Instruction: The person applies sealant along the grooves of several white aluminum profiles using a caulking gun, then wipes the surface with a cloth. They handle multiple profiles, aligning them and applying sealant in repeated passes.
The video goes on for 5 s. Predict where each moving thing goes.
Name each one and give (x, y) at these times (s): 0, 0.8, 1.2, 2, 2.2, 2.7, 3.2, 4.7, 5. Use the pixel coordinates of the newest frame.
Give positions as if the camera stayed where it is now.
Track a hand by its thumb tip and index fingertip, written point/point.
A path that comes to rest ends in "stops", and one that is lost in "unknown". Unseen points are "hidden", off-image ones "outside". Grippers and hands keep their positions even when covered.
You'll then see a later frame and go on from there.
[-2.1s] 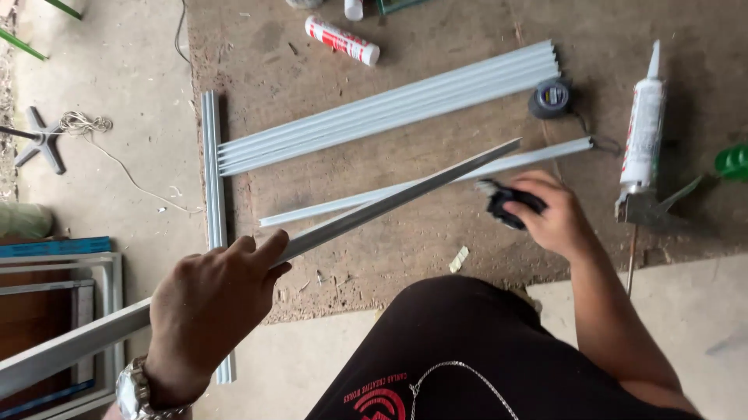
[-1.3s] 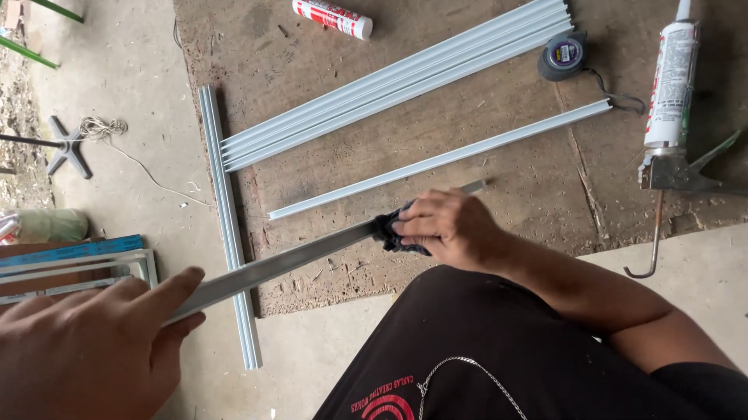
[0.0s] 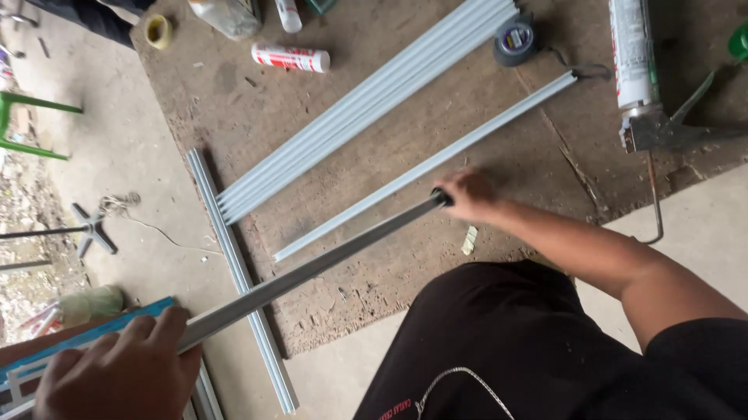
white aluminum profile: (210, 323) (281, 295) (411, 229) (387, 269) stops
white aluminum profile: (427, 167) (427, 167) (427, 167) (396, 195) (310, 226) (254, 355) (277, 356) (274, 338) (235, 220)
dark gray cloth: (446, 195) (452, 199) (607, 117) (487, 158) (436, 190) (439, 169) (408, 209) (451, 167) (461, 163)
left hand: (192, 337)/(173, 332) (256, 328)/(230, 334) (349, 268)/(343, 257) (342, 228)/(340, 230) (208, 274)/(169, 310) outside outside outside (360, 190)/(352, 179)
right hand: (435, 197)/(440, 199) (444, 212)/(430, 192) (584, 118)/(590, 112) (462, 170)/(452, 154) (430, 201)/(417, 185) (432, 178)/(430, 168) (404, 212)/(396, 211) (451, 172)/(439, 165) (450, 154)/(460, 147)

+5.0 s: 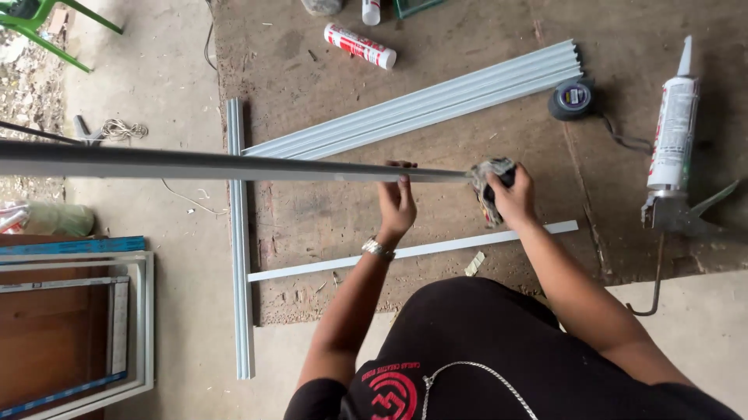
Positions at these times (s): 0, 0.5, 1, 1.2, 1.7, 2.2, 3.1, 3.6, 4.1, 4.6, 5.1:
white aluminum profile: (269, 169) (268, 173) (37, 185) (59, 253) (230, 226) (262, 255) (269, 242) (265, 252) (277, 237) (269, 239) (257, 240)
dark gray cloth: (493, 184) (538, 176) (503, 195) (509, 200) (494, 179) (365, 242) (374, 229) (468, 195) (385, 196) (371, 217) (480, 168)
left hand: (403, 174)/(398, 162) (270, 115)/(291, 97) outside/(51, 389) outside/(11, 308) (198, 229)/(229, 209) (206, 283)/(227, 254) (213, 275)/(237, 240) (207, 283)/(228, 252) (235, 257)/(238, 220) (224, 270)/(232, 232) (214, 267)/(223, 233)
right hand: (486, 172)/(497, 169) (529, 172)/(541, 168) (497, 196)/(502, 185) (502, 200)/(510, 189) (489, 183)/(490, 170) (366, 255)/(356, 252) (382, 226)/(374, 228) (472, 192)/(474, 194) (403, 229)/(385, 201) (386, 231)/(371, 226) (480, 175)/(467, 172)

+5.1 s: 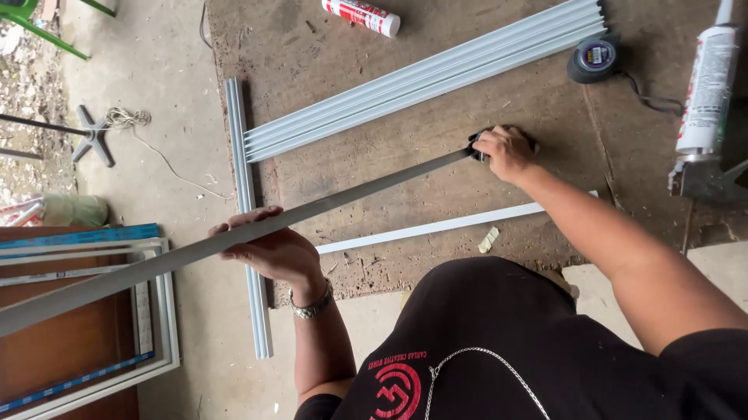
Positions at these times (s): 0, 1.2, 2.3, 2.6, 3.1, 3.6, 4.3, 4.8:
white aluminum profile: (430, 228) (430, 228) (430, 228) (412, 229) (436, 233) (442, 232) (413, 238) (413, 238)
white aluminum profile: (259, 229) (451, 165) (418, 214) (410, 211) stops
dark gray cloth: (489, 144) (483, 168) (636, 131) stops
caulking gun with sealant tube: (699, 145) (699, 145) (699, 145) (699, 145) (699, 145) (746, 131) outside outside
left hand: (218, 258)/(224, 222) (404, 165)/(412, 187) (422, 241)/(415, 211) (428, 237)/(426, 223) (448, 236)/(443, 220) (483, 238)/(484, 229) (554, 283)/(565, 286) (484, 333)/(488, 327)
right hand: (488, 151)/(474, 148) (470, 191)/(454, 185) unknown

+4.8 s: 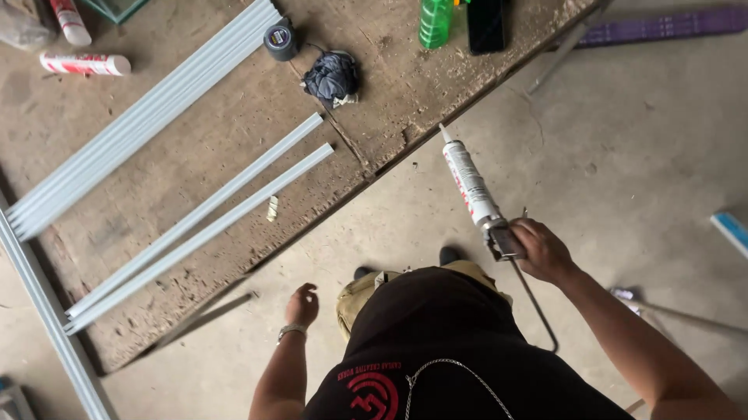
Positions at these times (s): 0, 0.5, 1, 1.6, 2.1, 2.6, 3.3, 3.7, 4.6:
white aluminum profile: (205, 236) (205, 236) (205, 236) (205, 236) (217, 225) (216, 221) (177, 241) stops
caulking gun with sealant tube: (485, 213) (516, 199) (635, 174) (440, 118) (230, 113) (32, 170) outside outside outside
left hand: (316, 291)/(320, 284) (368, 329)/(361, 324) (369, 328)/(365, 328) (253, 251)/(246, 243) (217, 231)/(218, 210) (231, 223)/(229, 213) (164, 257)/(137, 282) stops
right hand: (515, 247)/(507, 228) (550, 220)/(538, 212) (664, 219)/(641, 185) (540, 157)/(510, 133) (378, 152)/(348, 125) (160, 149)/(129, 150) outside outside outside

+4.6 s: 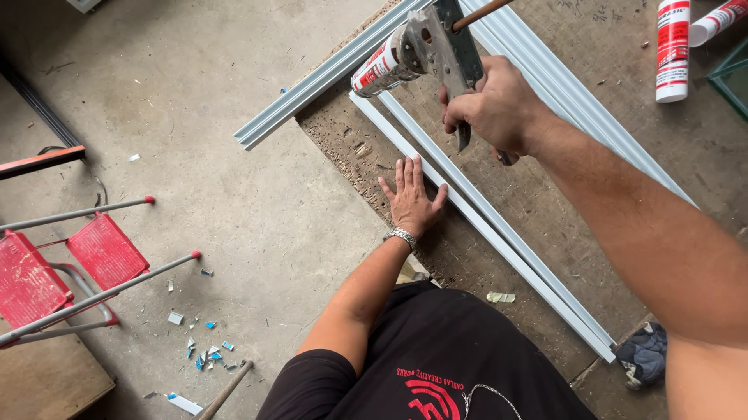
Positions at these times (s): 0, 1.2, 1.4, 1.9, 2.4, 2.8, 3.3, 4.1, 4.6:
caulking gun with sealant tube: (423, 52) (452, 98) (466, 118) (494, 169) (525, 206) (552, 239) (588, 285) (643, 372) outside
left hand: (445, 185)/(416, 155) (442, 187)/(418, 163) (436, 184)/(418, 166) (423, 196)/(418, 173) (422, 199)/(416, 168) (422, 197)/(411, 161) (422, 198)/(411, 161) (413, 198)/(414, 173) (415, 198)/(416, 177)
right hand: (450, 117)/(446, 108) (480, 166)/(479, 154) (482, 197)/(491, 193) (520, 257)/(521, 256) (555, 289)/(552, 285) (577, 322)/(571, 301) (613, 375)/(613, 354) outside outside

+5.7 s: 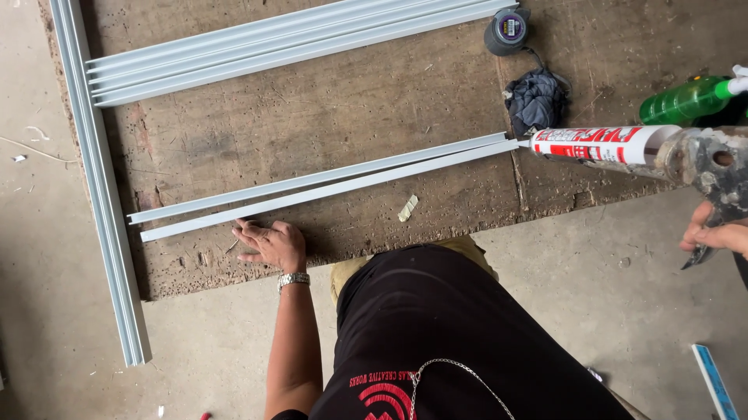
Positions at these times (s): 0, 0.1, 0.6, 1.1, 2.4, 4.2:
white aluminum profile: (332, 189) (332, 189) (332, 189) (345, 203) (344, 216) (339, 221)
white aluminum profile: (320, 177) (320, 177) (320, 177) (320, 177) (320, 177) (376, 187)
caulking gun with sealant tube: (660, 152) (670, 152) (715, 158) (618, 129) (614, 129) hidden
left hand: (274, 228)/(252, 220) (275, 231)/(245, 222) (260, 225)/(234, 215) (258, 225)/(252, 232) (264, 237)/(264, 247) (107, 299)/(82, 284)
right hand: (697, 233)/(688, 224) (706, 237)/(697, 221) (687, 227)/(697, 197) (612, 169)/(593, 157) (509, 182)/(520, 180) unknown

